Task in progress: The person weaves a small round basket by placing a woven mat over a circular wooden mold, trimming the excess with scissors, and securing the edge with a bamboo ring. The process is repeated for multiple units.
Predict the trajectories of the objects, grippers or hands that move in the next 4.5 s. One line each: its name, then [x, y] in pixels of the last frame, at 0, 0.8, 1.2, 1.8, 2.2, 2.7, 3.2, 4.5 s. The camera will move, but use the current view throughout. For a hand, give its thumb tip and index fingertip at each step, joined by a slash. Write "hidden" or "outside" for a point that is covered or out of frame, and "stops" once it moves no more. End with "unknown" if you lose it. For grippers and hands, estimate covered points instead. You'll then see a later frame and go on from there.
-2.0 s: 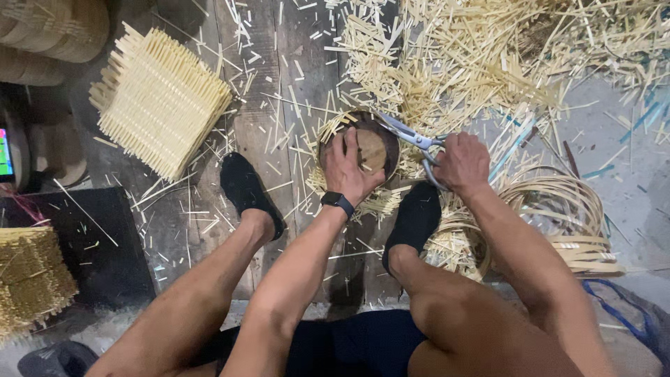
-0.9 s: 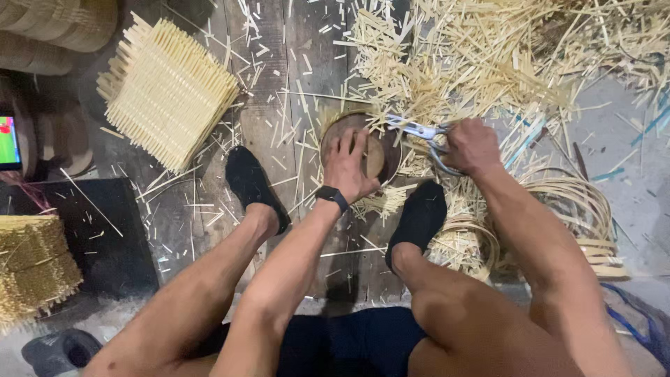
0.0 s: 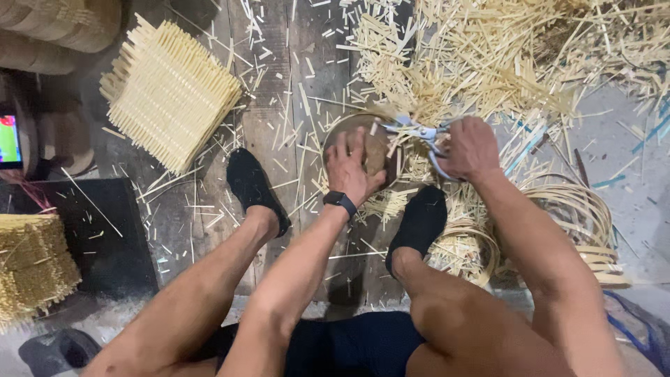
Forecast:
large metal scissors: [425, 134] [457, 127] [469, 152] [482, 115] stops
round wooden mold: [361, 152] [364, 156] [354, 145] [371, 162] [381, 163] [389, 156] [389, 146] [395, 152]
small round woven basket: [361, 151] [364, 157] [367, 160] [372, 165] [382, 165] [388, 159] [386, 150] [366, 136]
left hand: [382, 180]/[363, 129] [376, 184]/[367, 130] [375, 163]/[333, 128] [373, 117]/[371, 116] [386, 115]/[381, 114] [355, 136]/[346, 134] [360, 164]/[360, 169] [334, 117]/[338, 109]
right hand: [437, 151]/[457, 135] [452, 155]/[474, 153] [479, 160]/[486, 156] [422, 147]/[431, 134] [409, 142]/[415, 142] [420, 150]/[423, 155] [419, 163]/[421, 168] [403, 154]/[395, 149]

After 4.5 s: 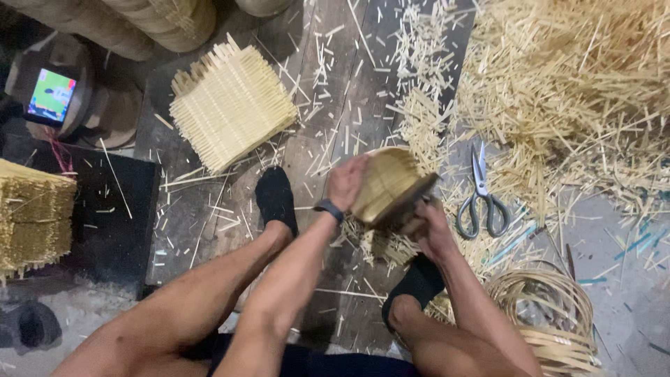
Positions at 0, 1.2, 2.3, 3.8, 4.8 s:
round wooden mold: [404, 204] [386, 183] [382, 180] hidden hidden
small round woven basket: [381, 184] outside stops
woven bamboo mat: [233, 108] [234, 93] [229, 98] [388, 188] [395, 186]
large bundle of bamboo rings: [542, 319] [542, 319] [542, 319] [542, 319] [589, 272]
left hand: [362, 161]/[365, 156] [257, 135]/[239, 114] [193, 113]/[191, 117] [348, 178]/[333, 165] [296, 164]/[281, 152]
right hand: [415, 207]/[407, 202] [411, 217]/[405, 223] [417, 218]/[408, 220] [418, 201]/[425, 195] [626, 293]/[652, 304]

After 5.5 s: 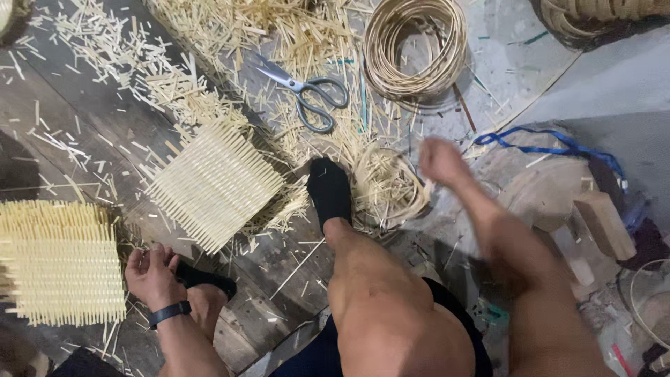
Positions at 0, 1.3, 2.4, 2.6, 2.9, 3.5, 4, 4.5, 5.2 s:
thin bamboo ring: [390, 186] [397, 177] [198, 198] [191, 189] [206, 193] [159, 186] [227, 183] [237, 178] [239, 174]
left hand: [156, 247]/[140, 250] [147, 231]/[128, 230] [111, 210]/[147, 193] [121, 216]/[144, 218] [140, 202]/[160, 209] [124, 201]/[129, 204] [185, 208]/[178, 205] [208, 207]/[202, 206] [210, 204]/[202, 204]
right hand: [423, 150]/[424, 151] [421, 151]/[424, 152] [161, 131]/[192, 149] [179, 126]/[202, 145] [184, 121]/[223, 126] [188, 154]/[189, 153] [245, 147]/[247, 141] [252, 150]/[252, 140] [258, 147]/[258, 137]

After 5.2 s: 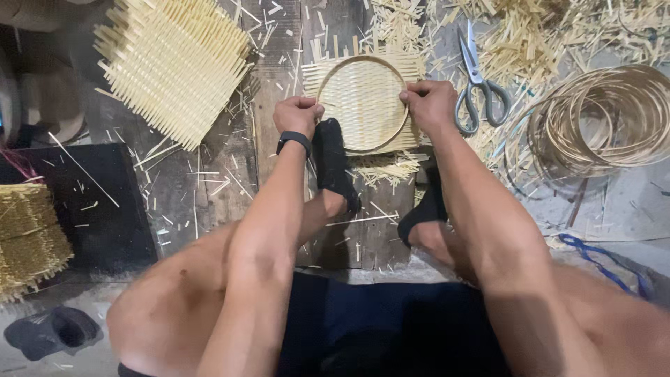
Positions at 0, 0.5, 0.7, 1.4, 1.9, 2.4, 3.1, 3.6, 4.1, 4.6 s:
large metal scissors: [476, 81] [476, 81] [476, 81] [476, 81] [476, 81] [476, 81] [476, 81] [476, 81] [476, 105] [418, 120]
woven bamboo mat: [362, 104] [362, 104] [372, 93] [360, 102] [358, 106] [358, 109] [362, 114] [364, 84] [361, 97] [366, 103]
left hand: [318, 108]/[311, 102] [322, 110]/[314, 105] [352, 61]/[351, 52] [349, 59]/[349, 60] [349, 61]/[347, 64] [349, 63]/[343, 70] [322, 82]/[308, 72] [346, 135]/[365, 120] [385, 124]/[352, 78] [383, 140]/[372, 87]
right hand: [403, 96]/[409, 87] [396, 102]/[406, 80] [346, 152]/[349, 97] [370, 51]/[366, 50] [375, 56]/[378, 76] [380, 31]/[382, 41] [372, 30]/[378, 22] [485, 137]/[491, 133] [469, 140]/[477, 132] [410, 140]/[417, 151]

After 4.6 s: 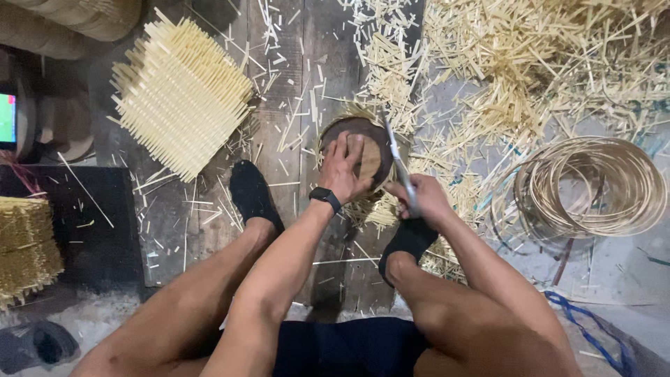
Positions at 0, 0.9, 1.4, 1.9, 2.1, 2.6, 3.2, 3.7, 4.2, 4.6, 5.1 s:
large metal scissors: [399, 168] [424, 153] [431, 153] [420, 150] [430, 150] [418, 148] [426, 149] [417, 143] [418, 144] [479, 128] [472, 131]
round wooden mold: [356, 153] [366, 156] [371, 154] [371, 159] [369, 154] [369, 158] [365, 156] [365, 154] [367, 159] [372, 164] [374, 174]
woven bamboo mat: [356, 146] [365, 153] [369, 152] [369, 159] [368, 154] [368, 157] [363, 157] hidden hidden hidden hidden
thin bamboo ring: hidden hidden [370, 155] [370, 160] [369, 155] [369, 159] [364, 157] [365, 155] [367, 160] [372, 166] [374, 174]
left hand: [368, 181]/[359, 134] [370, 190]/[371, 138] [387, 176]/[366, 130] [381, 185]/[377, 137] [383, 178]/[360, 130] [382, 181]/[365, 133] [388, 171]/[354, 128] [383, 183]/[374, 131] [369, 191]/[389, 143] [368, 135]/[351, 117] [372, 135]/[371, 129]
right hand: [392, 184]/[399, 195] [438, 168]/[449, 163] [434, 169]/[454, 163] [435, 168]/[452, 157] [431, 168]/[454, 154] [431, 167]/[453, 151] [433, 163]/[448, 154] [425, 157]/[446, 142] [432, 157]/[446, 152] [450, 157]/[470, 144] [404, 160]/[406, 159]

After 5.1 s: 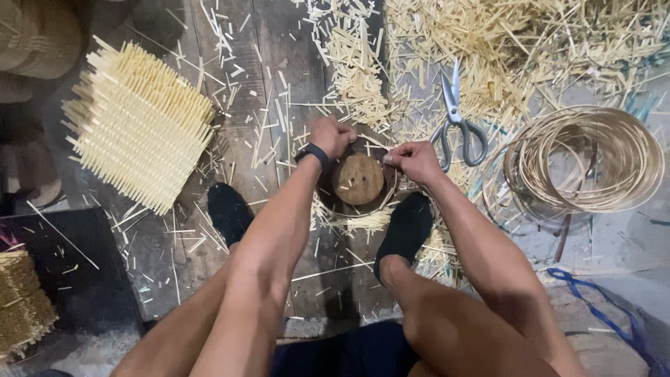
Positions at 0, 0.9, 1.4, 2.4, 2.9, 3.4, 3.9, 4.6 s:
round wooden mold: [357, 178] [353, 168] [350, 164] [346, 167] [350, 166] [396, 183] [366, 169] [336, 165]
woven bamboo mat: hidden hidden hidden [343, 153] [340, 150] [326, 168] hidden hidden
woven bamboo mat: [140, 131] [140, 131] [140, 131] [140, 131] [140, 131] [140, 131] [140, 131] [124, 134]
thin bamboo ring: [357, 178] [354, 170] [348, 167] [340, 160] [339, 157] [324, 169] hidden hidden
left hand: [352, 135]/[350, 129] [317, 170]/[322, 168] [326, 176]/[326, 181] [340, 177]/[322, 148] [334, 149]/[335, 136] [290, 179]/[287, 181] [347, 150]/[347, 156] [157, 145]/[149, 136]
right hand: [388, 158]/[390, 157] [393, 176]/[393, 179] [379, 182]/[387, 183] [363, 160]/[352, 160] [371, 163]/[356, 168] [430, 178]/[406, 164] [401, 162]/[372, 159] [383, 170]/[379, 177]

